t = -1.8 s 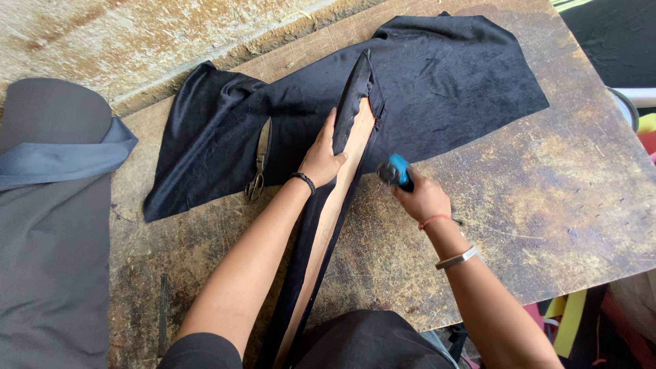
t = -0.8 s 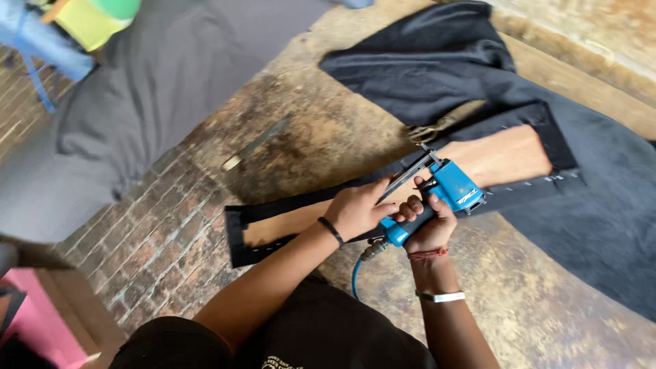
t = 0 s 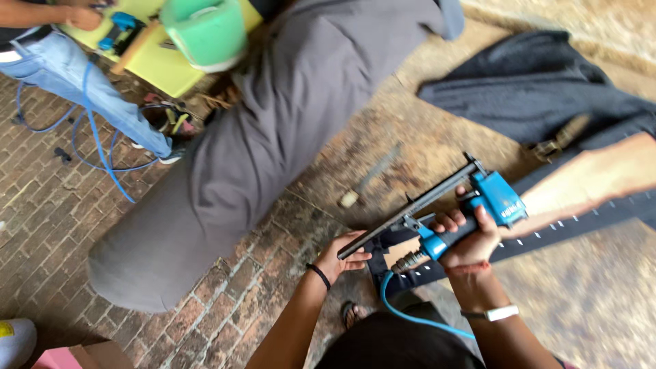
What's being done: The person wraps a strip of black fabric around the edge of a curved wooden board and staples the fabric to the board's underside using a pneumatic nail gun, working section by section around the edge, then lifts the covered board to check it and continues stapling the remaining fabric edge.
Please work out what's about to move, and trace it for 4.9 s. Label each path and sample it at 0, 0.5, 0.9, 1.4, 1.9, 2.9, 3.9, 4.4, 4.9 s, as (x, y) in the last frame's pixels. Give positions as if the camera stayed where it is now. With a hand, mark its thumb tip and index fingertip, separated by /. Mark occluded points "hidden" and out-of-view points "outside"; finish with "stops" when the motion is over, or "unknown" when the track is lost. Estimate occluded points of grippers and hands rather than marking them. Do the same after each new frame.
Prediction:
blue pneumatic staple gun: (466, 212) (347, 87) (267, 14) (267, 21) (268, 23) (267, 21) (464, 196) (597, 309) (636, 344)
strip of metal staples: hidden hidden hidden hidden hidden hidden (385, 160) (445, 177) (585, 284)
strip of metal staples: hidden hidden hidden hidden hidden hidden (387, 150) (445, 148) (445, 148)
left hand: (353, 233)/(361, 237) (257, 139)/(265, 133) (216, 59)/(220, 57) (227, 42)/(224, 48) (238, 41)/(241, 45) (224, 22)/(223, 22) (389, 153)/(390, 146) (454, 172)/(452, 166) (573, 272)/(563, 259)
right hand: (483, 209)/(463, 191) (377, 91)/(360, 86) (300, 24)/(289, 28) (306, 38)/(294, 43) (305, 40)/(295, 45) (302, 41)/(291, 46) (473, 218)/(465, 197) (581, 323)/(562, 289) (615, 356)/(598, 313)

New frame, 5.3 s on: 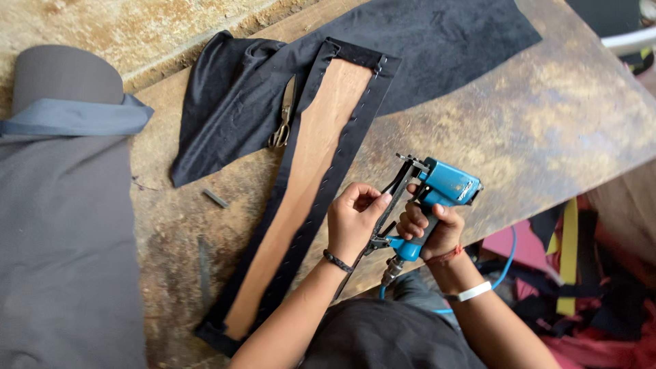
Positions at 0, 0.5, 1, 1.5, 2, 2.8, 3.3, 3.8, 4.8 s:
curved wooden board covered in black fabric: (299, 195) (299, 195) (299, 195) (306, 175) (365, 154) (358, 137) (350, 140) stops
blue pneumatic staple gun: (428, 202) (464, 134) (384, 142) (436, 161) (441, 167) (441, 167) (440, 164) (407, 103) (383, 137)
left hand: (386, 197)/(377, 198) (383, 186)/(390, 181) (350, 160)/(365, 177) (306, 171)/(286, 157) (361, 175)/(349, 148) (376, 118)/(362, 89) (352, 128)/(341, 90) (350, 126)/(338, 90) (351, 140)/(334, 94)
right hand: (440, 206)/(411, 188) (468, 138)/(442, 127) (389, 144)/(368, 145) (419, 176)/(431, 150) (405, 115)/(394, 114) (379, 112)/(372, 117) (415, 193)/(435, 167) (391, 115)/(392, 105) (373, 147)/(377, 137)

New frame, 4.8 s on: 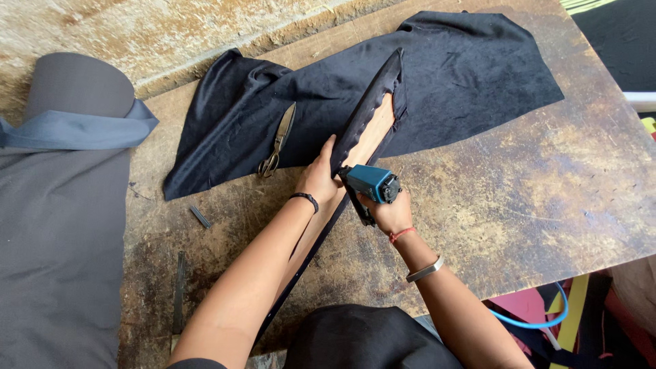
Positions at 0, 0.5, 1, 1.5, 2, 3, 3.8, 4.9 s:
curved wooden board covered in black fabric: (336, 190) (340, 198) (340, 212) (334, 211) (342, 200) (329, 209) (329, 223) (344, 188)
blue pneumatic staple gun: (369, 191) (408, 216) (409, 231) (409, 231) (409, 231) (378, 201) (360, 244) (442, 241)
left hand: (342, 181)/(330, 133) (328, 222)/(325, 189) (334, 197)/(345, 184) (328, 200)/(344, 189) (345, 211)/(335, 177) (324, 208)/(316, 167) (328, 251)/(315, 197) (344, 180)/(337, 142)
right hand: (361, 195)/(368, 184) (385, 221)/(400, 206) (368, 194)/(360, 198) (363, 193)/(357, 203) (360, 184)/(354, 193) (368, 204)/(370, 196) (353, 248)/(357, 246) (380, 234)/(390, 226)

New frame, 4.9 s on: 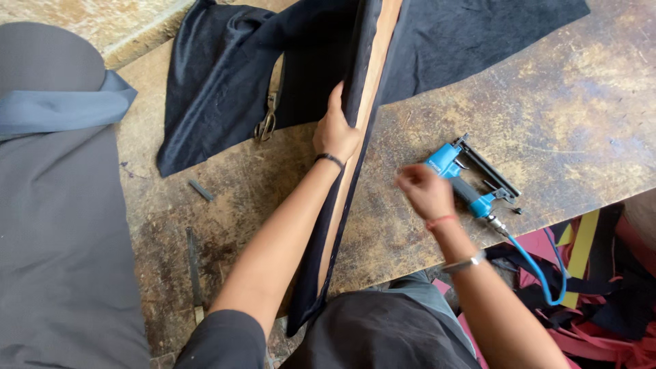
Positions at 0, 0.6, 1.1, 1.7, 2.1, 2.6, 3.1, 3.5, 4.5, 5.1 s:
curved wooden board covered in black fabric: (354, 133) (372, 129) (379, 131) (370, 133) (366, 128) (358, 121) (356, 116) (358, 124) (369, 138) (377, 151)
blue pneumatic staple gun: (466, 178) (466, 178) (466, 178) (466, 178) (466, 178) (458, 174) (398, 155) (393, 184) (444, 188) (444, 188)
left hand: (352, 126)/(340, 83) (390, 121)/(363, 85) (358, 144)/(361, 127) (349, 179)/(350, 157) (364, 188)/(344, 154) (348, 184)/(332, 142) (347, 182)/(331, 141) (348, 183)/(331, 139) (382, 180)/(356, 139) (363, 206)/(356, 174)
right hand: (395, 181)/(405, 171) (367, 183)/(364, 181) (386, 150)/(375, 154) (379, 161)/(371, 172) (369, 156)/(363, 163) (441, 192)/(461, 161) (382, 162)/(385, 160) (378, 190)/(379, 190) (359, 224)/(353, 227) (383, 203)/(373, 206)

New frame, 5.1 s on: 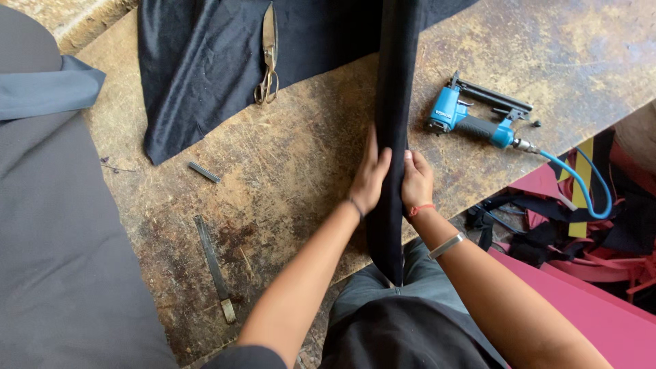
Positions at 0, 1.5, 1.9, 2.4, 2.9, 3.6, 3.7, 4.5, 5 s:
curved wooden board covered in black fabric: (396, 87) (365, 68) (365, 80) (365, 83) (386, 99) (378, 95) (377, 82) (361, 75) (362, 92)
blue pneumatic staple gun: (474, 115) (424, 137) (410, 165) (414, 158) (456, 144) (456, 144) (456, 144) (388, 191) (383, 224)
left hand: (391, 148)/(374, 119) (355, 180)/(331, 137) (356, 182)/(329, 140) (360, 192)/(327, 142) (398, 180)/(371, 139) (381, 217)/(355, 183) (372, 222)/(349, 181) (345, 210)/(323, 174) (327, 185)/(341, 174)
right hand: (407, 146)/(396, 152) (407, 151)/(406, 137) (393, 174)/(395, 175) (405, 176)/(415, 156) (391, 201)/(380, 207) (382, 178)/(374, 188) (373, 174)/(371, 182) (386, 199)/(401, 187) (397, 228)/(411, 216)

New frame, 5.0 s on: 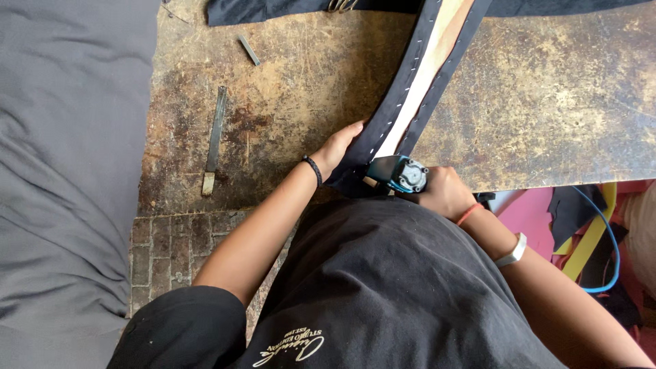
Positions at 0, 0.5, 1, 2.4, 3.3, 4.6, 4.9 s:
curved wooden board covered in black fabric: (436, 51) (436, 50) (448, 23) (451, 49) outside outside outside
blue pneumatic staple gun: (398, 176) (390, 179) (499, 128) (581, 98) (581, 98) hidden hidden
left hand: (359, 126)/(374, 129) (363, 112)/(383, 127) (359, 163)/(358, 142) (341, 133)/(318, 116) (324, 103)/(317, 133) outside outside
right hand: (404, 196)/(421, 194) (410, 194)/(417, 191) (494, 157)/(504, 129) (430, 114)/(436, 103) (475, 30)/(440, 46) outside outside

